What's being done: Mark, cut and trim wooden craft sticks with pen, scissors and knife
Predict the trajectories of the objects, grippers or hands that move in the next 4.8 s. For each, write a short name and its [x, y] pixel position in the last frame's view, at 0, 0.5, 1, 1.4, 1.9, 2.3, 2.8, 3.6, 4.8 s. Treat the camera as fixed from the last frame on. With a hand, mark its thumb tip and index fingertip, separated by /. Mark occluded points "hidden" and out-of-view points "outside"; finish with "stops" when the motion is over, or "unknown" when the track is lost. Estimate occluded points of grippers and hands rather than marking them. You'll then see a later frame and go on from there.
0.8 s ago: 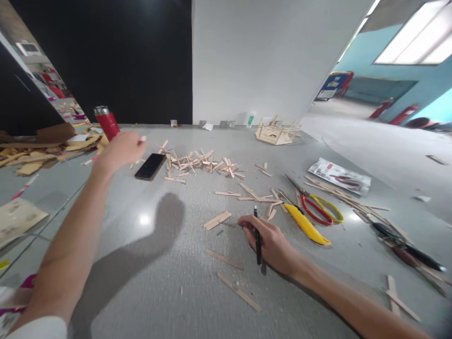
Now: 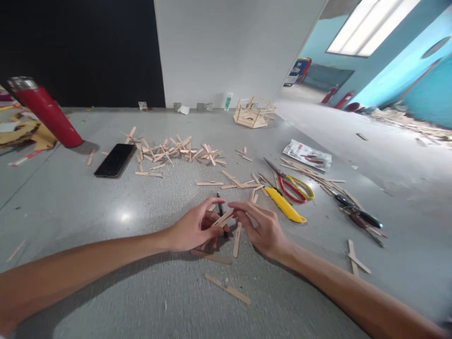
notched wooden craft stick: [224, 218] [225, 209] [228, 208] [225, 207] [228, 203] [225, 217] [224, 223] [227, 226] [234, 222]
notched wooden craft stick: hidden hidden [215, 224] [216, 218] [208, 204] [210, 208] [212, 212] [219, 217] [224, 232]
left hand: [231, 228]/[227, 204] [229, 223]/[227, 212] [220, 203]/[225, 214] [222, 220]/[224, 206] [216, 201]/[211, 206] [215, 199]/[207, 200] [217, 202]/[207, 194] [222, 207]/[211, 200] [231, 222]/[224, 239]
right hand: [238, 211]/[227, 207] [241, 206]/[244, 214] [241, 204]/[244, 213] [242, 204]/[245, 212] [246, 201]/[247, 210] [243, 207]/[244, 215] [241, 212]/[241, 220] [242, 210]/[243, 218] [243, 212]/[236, 210]

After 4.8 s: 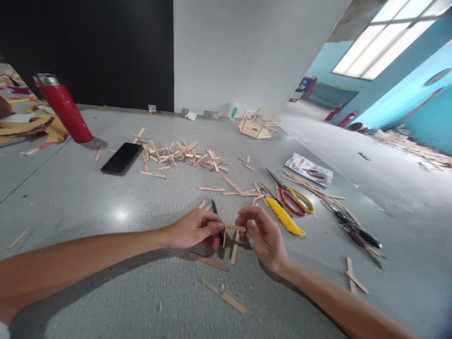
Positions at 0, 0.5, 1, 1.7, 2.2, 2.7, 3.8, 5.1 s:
notched wooden craft stick: [234, 228] [226, 229] [227, 227] [218, 228] [217, 223] [233, 216] [231, 211] [220, 218]
notched wooden craft stick: [225, 236] [219, 228] [220, 226] [221, 225] [222, 218] [224, 219] [219, 215] [220, 213]
left hand: [232, 227]/[223, 244] [233, 233]/[223, 234] [233, 228]/[221, 229] [233, 243]/[222, 233] [233, 235]/[220, 227] [231, 220]/[223, 233] [229, 221]/[223, 227] [230, 223]/[220, 225]
right hand: [244, 219]/[237, 216] [230, 231]/[224, 235] [232, 227]/[225, 229] [232, 225]/[226, 228] [232, 223]/[228, 227] [233, 226]/[235, 220] [228, 231]/[219, 226] [237, 222]/[229, 216]

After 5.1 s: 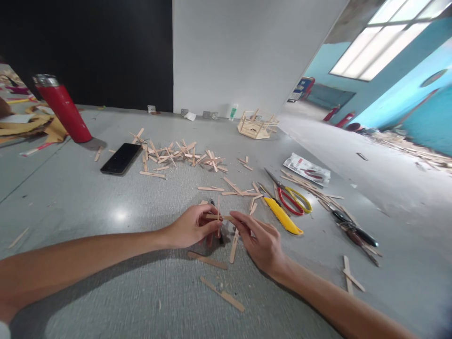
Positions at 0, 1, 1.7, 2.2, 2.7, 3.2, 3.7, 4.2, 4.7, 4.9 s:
notched wooden craft stick: [219, 218] [217, 218] [216, 222] [215, 219] [214, 215] [225, 209] [219, 206] [218, 211] [218, 234] [217, 221]
notched wooden craft stick: [219, 213] [219, 216] [219, 215] [217, 215] [214, 207] [212, 204] [210, 210] [210, 209] [217, 210] [204, 205]
left hand: [229, 222]/[219, 225] [229, 223]/[220, 224] [229, 229]/[220, 240] [228, 222]/[217, 230] [227, 218]/[219, 221] [225, 212]/[218, 214] [226, 218]/[218, 200] [229, 227]/[223, 198] [225, 212]/[220, 209] [219, 204]/[215, 202]
right hand: [236, 221]/[228, 216] [234, 222]/[227, 217] [234, 226]/[225, 221] [233, 221]/[221, 215] [232, 219]/[221, 215] [231, 217]/[229, 205] [228, 222]/[221, 219] [230, 218]/[221, 213] [230, 214]/[225, 209] [224, 224]/[226, 217]

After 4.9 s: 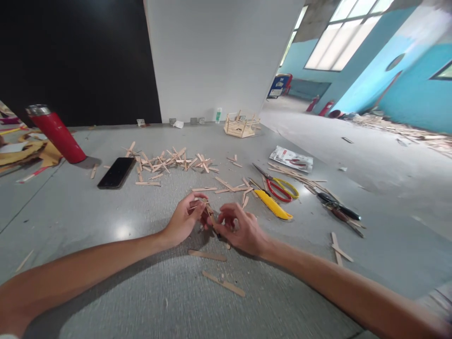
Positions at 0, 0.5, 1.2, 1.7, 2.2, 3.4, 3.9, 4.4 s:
notched wooden craft stick: [211, 218] [218, 208] [211, 209] [211, 212] [212, 214] [221, 218] [200, 200] [183, 186]
notched wooden craft stick: [197, 204] [206, 202] [205, 204] [208, 211] [208, 217] [209, 213] [196, 197] [186, 185]
left hand: [209, 201]/[208, 201] [215, 207]/[211, 209] [215, 208]/[213, 210] [218, 213]/[217, 214] [218, 213]/[215, 217] [215, 217]/[215, 218] [184, 190]/[190, 183] [188, 202]/[183, 207]
right hand: [218, 219]/[219, 213] [228, 207]/[221, 211] [225, 211]/[220, 212] [225, 213]/[219, 214] [225, 214]/[218, 215] [239, 196]/[234, 191] [243, 192]/[237, 188] [241, 192]/[234, 191]

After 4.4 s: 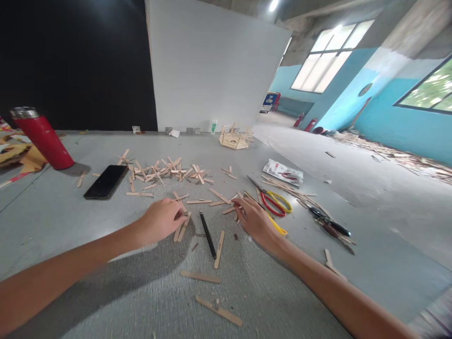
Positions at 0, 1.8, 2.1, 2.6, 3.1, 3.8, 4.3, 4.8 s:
black pen: [208, 235] [208, 235] [208, 235] [208, 235] [208, 235] [223, 210] [257, 230] [245, 245]
flat wooden craft stick: [184, 227] [183, 218] [182, 216] [206, 211] [197, 203] [212, 258] [205, 242] [205, 242]
flat wooden craft stick: [201, 276] [201, 276] [201, 276] [201, 276] [201, 276] [201, 276] [209, 259] [207, 260]
left hand: [182, 215]/[177, 221] [169, 218]/[176, 224] [172, 216]/[185, 219] [213, 218]/[212, 227] [200, 206]/[197, 214] [204, 262]/[205, 271] [220, 303]/[215, 277] [222, 313]/[215, 278]
right hand: [236, 206]/[230, 204] [282, 190]/[285, 185] [281, 181]/[285, 176] [213, 221]/[214, 223] [239, 220]/[230, 219] [226, 209]/[220, 213] [220, 224]/[224, 235] [207, 251]/[222, 261]

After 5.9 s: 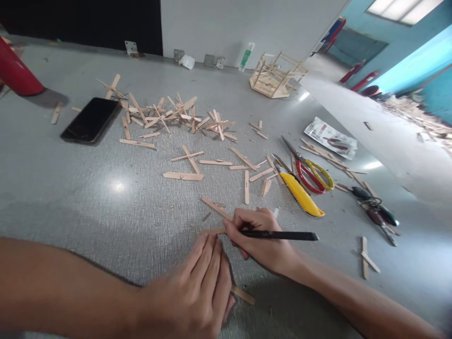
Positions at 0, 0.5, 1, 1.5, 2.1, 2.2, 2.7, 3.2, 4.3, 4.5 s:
black pen: [275, 234] [275, 234] [274, 235] [275, 232] [276, 237] [276, 237] [276, 229] [275, 231] [270, 227] [270, 227]
left hand: [234, 298]/[227, 257] [234, 294]/[226, 251] stops
right hand: [221, 226]/[241, 242] [222, 225]/[243, 241] [222, 226]/[245, 242] [221, 223]/[242, 240] [225, 222]/[247, 240] [226, 221]/[247, 238] [224, 221]/[245, 239] [224, 222]/[246, 240] [220, 217]/[241, 235] [221, 218]/[240, 237]

